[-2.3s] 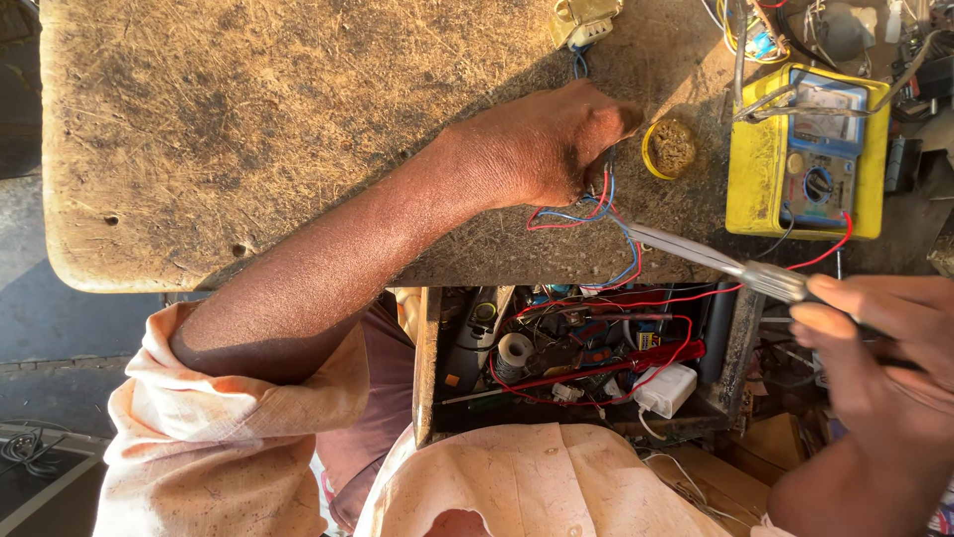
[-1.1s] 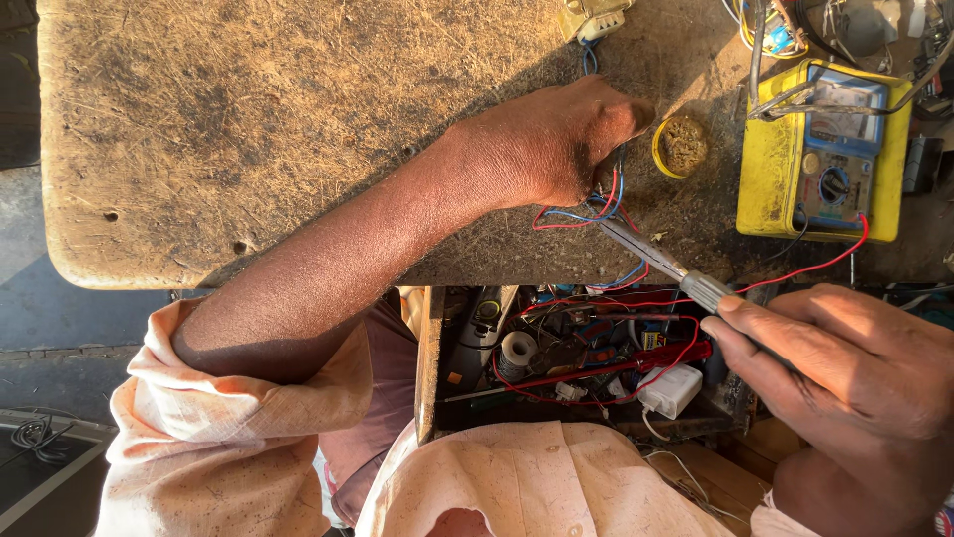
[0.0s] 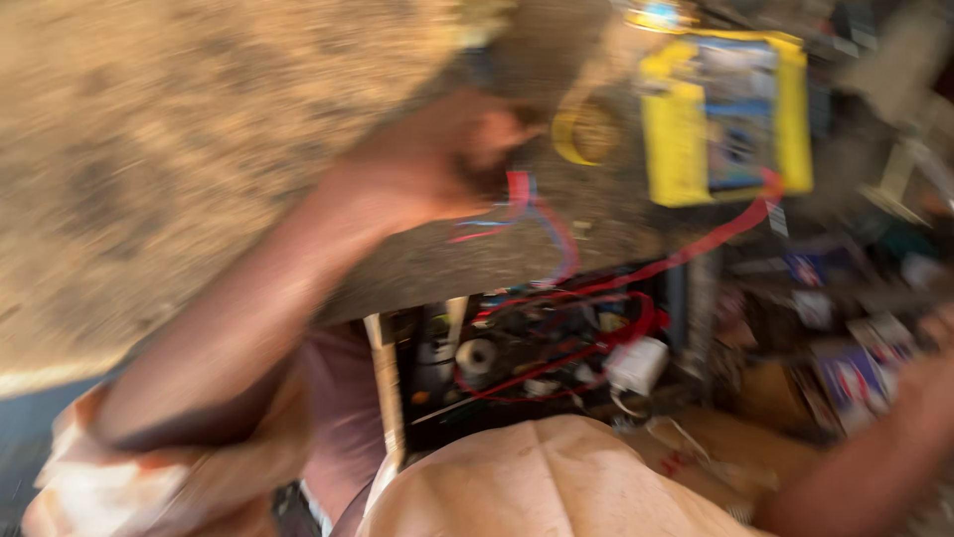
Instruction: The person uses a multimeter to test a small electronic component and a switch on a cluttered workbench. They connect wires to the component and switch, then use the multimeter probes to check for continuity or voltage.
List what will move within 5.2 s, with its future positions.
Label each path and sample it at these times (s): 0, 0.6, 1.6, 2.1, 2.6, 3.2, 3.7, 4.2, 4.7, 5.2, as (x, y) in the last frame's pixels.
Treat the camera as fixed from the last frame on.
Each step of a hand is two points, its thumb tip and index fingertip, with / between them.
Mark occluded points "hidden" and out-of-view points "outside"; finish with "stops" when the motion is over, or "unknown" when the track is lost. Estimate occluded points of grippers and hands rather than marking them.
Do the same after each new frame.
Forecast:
red and blue wire bundle with LEDs: (525, 206) (525, 207) (516, 182) (557, 136) (571, 160) (491, 161) (526, 178) (575, 176) (566, 176) (570, 155)
left hand: (513, 198)/(531, 133) (495, 176)/(543, 132) (515, 169)/(542, 106) (513, 107)/(542, 47) (503, 51)/(539, 47) (366, 79)/(339, 25) (340, 162)/(343, 150) (593, 127)/(620, 104) (595, 149)/(609, 137) (591, 142)/(604, 127)
right hand: (949, 293)/outside (857, 232)/(860, 236) (537, 271)/(572, 249) (656, 176)/(668, 164) (614, 238)/(652, 212) (578, 236)/(578, 211) (633, 224)/(651, 208) (611, 179)/(638, 153) (604, 170)/(615, 152) (672, 158)/(692, 125)

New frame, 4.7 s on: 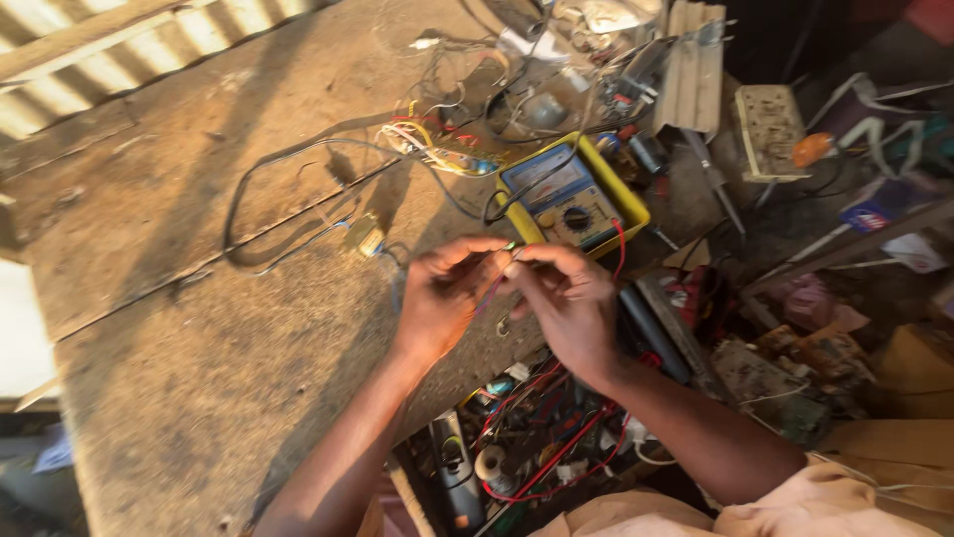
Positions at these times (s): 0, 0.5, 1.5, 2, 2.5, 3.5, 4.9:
red and blue wire bundle with LEDs: (492, 289) (490, 273) (461, 265) (464, 275) (483, 286) (485, 276) (514, 288)
dark power cord with plug: (477, 215) (477, 215) (474, 225) (486, 223) (486, 226) (510, 218) (519, 212)
left hand: (503, 262)/(509, 247) (498, 258)/(504, 242) (465, 247)/(467, 226) (466, 257)/(467, 237) (485, 274)/(489, 252) (509, 284)/(518, 256) (537, 297)/(557, 260)
right hand: (515, 273)/(518, 256) (554, 242)/(556, 214) (704, 28)/(686, 10) (818, 63)/(829, 52) (813, 116)/(836, 95) (828, 124)/(843, 119) (805, 132)/(844, 96)

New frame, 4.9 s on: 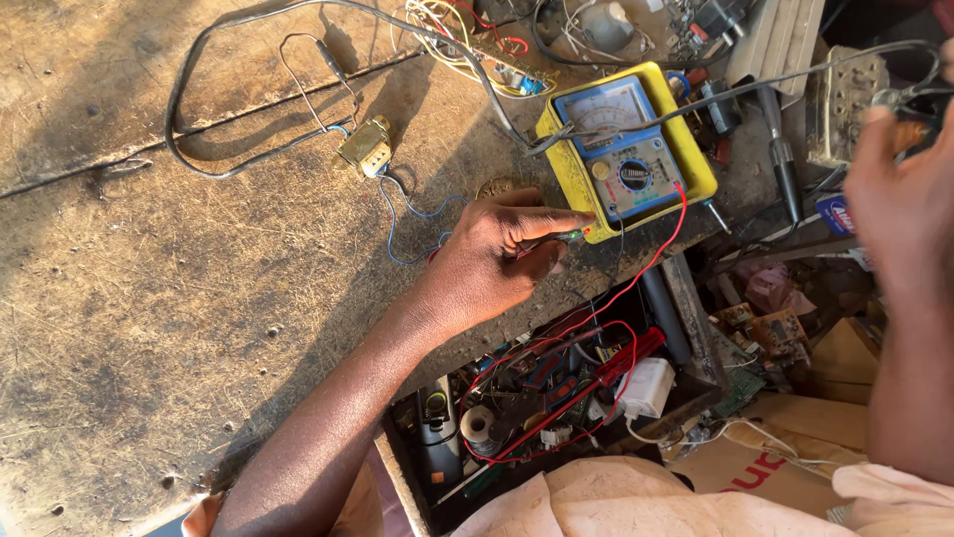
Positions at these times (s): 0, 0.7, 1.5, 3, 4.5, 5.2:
red and blue wire bundle with LEDs: (537, 242) (544, 263) (551, 273) (552, 268) (542, 275) (531, 241)
left hand: (560, 256)/(596, 219) (560, 273)/(581, 197) (560, 285)/(566, 184) (563, 282)/(594, 212) (551, 276)/(567, 262) (530, 238)/(549, 224)
right hand: (884, 115)/(947, 81) (665, 274)/(596, 254) (600, 274)/(608, 247) (587, 278)/(616, 249) (573, 270)/(590, 264) (557, 218)/(570, 222)

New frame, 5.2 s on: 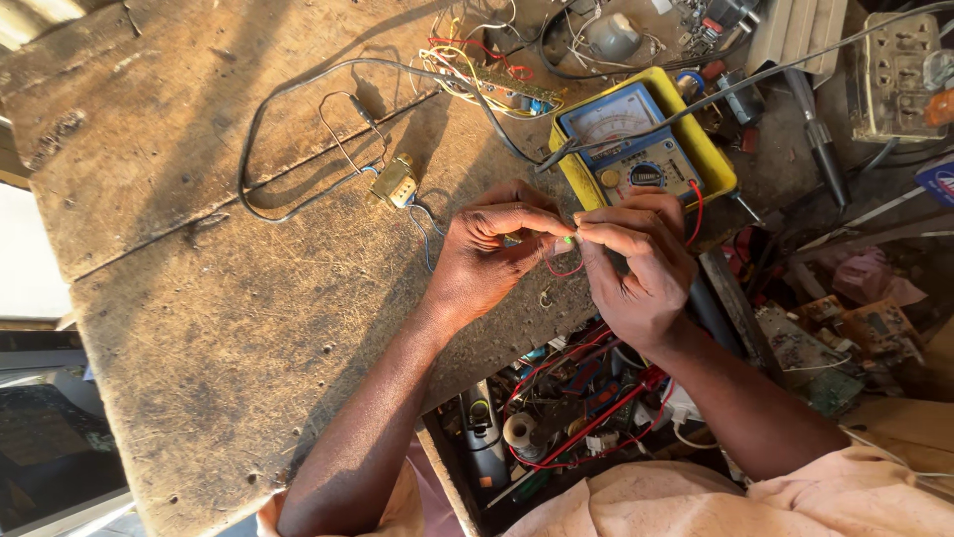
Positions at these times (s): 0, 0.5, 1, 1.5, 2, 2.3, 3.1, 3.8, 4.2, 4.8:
red and blue wire bundle with LEDs: (555, 251) (573, 262) (573, 262) (573, 261) (573, 261) (575, 261) (575, 259) (561, 259) (565, 260) (576, 256)
left hand: (556, 247)/(571, 233) (570, 262)/(588, 243) (575, 255)/(587, 241) (575, 256)/(587, 238) (579, 253)/(585, 237) (579, 252)/(583, 237) (578, 251)/(583, 233) (560, 251)/(568, 232) (564, 254)/(571, 237) (576, 245)/(582, 230)
right hand: (578, 226)/(587, 230) (598, 242)/(606, 243) (598, 245)/(623, 232) (596, 242)/(607, 239) (593, 246)/(602, 248) (592, 249)/(597, 247) (591, 249)/(602, 241) (599, 263)/(610, 234) (859, 119)/(913, 91) (942, 34)/outside

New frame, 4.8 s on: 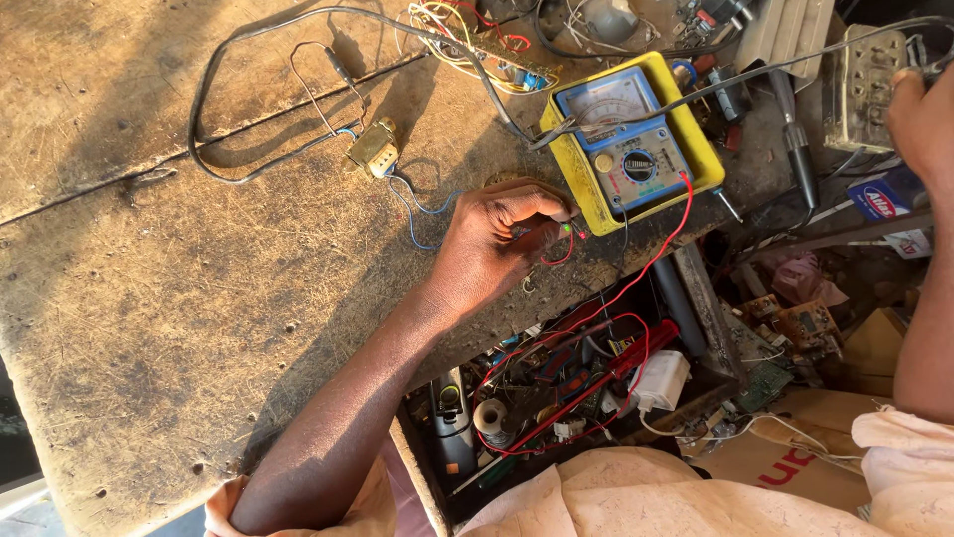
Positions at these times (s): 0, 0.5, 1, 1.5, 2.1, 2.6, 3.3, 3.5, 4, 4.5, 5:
right hand: (899, 55)/(923, 50) (903, 50)/(901, 48) (905, 52)/(903, 44) (893, 56)/(893, 45) (900, 59)/(898, 53) (892, 66)/(924, 57) (729, 291)/(761, 270) (687, 338)/(718, 302) (693, 313)/(727, 283) (692, 309)/(715, 280) (690, 308)/(714, 280)

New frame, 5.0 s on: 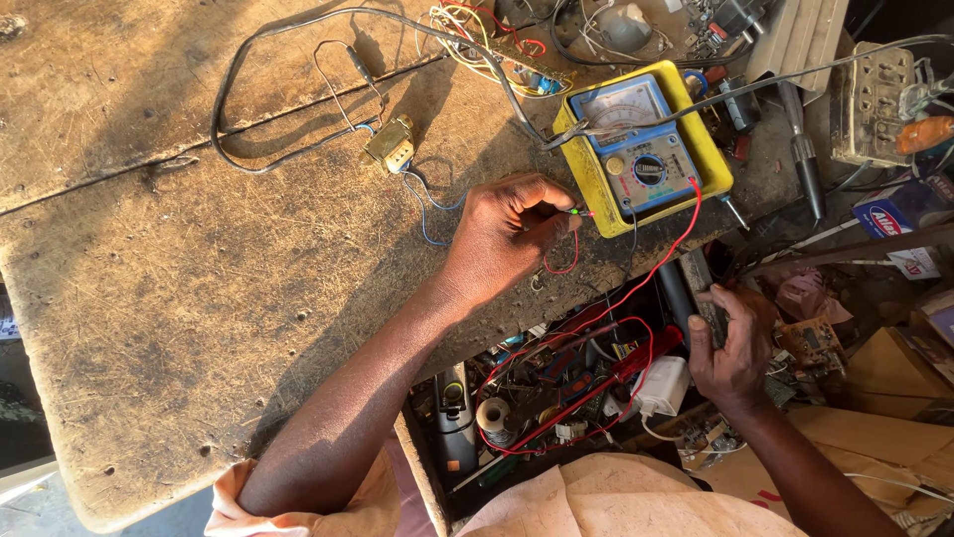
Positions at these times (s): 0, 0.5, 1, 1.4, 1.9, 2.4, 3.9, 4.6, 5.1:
red and blue wire bundle with LEDs: (563, 231) (564, 229) (561, 228) (576, 221) (580, 228) (571, 230) (517, 245) (495, 263) (417, 254)
dark power cord with plug: (547, 145) (547, 145) (547, 145) (547, 145) (547, 145) (547, 145) (569, 127) (563, 135) (549, 121)
left hand: (576, 224)/(568, 214) (578, 223)/(567, 214) (571, 226)/(568, 211) (562, 236)/(568, 216) (565, 244)/(574, 217) (565, 242)/(584, 215) (540, 227)/(537, 215) (504, 257)/(506, 242) (440, 198)/(447, 196)
right hand: (694, 316)/(719, 290) (693, 316)/(718, 288) (681, 294)/(697, 277) (626, 226)/(626, 209) (607, 227)/(606, 223) (611, 231)/(608, 218) (839, 142)/(865, 126) (833, 231)/(823, 241) (669, 341)/(696, 361)

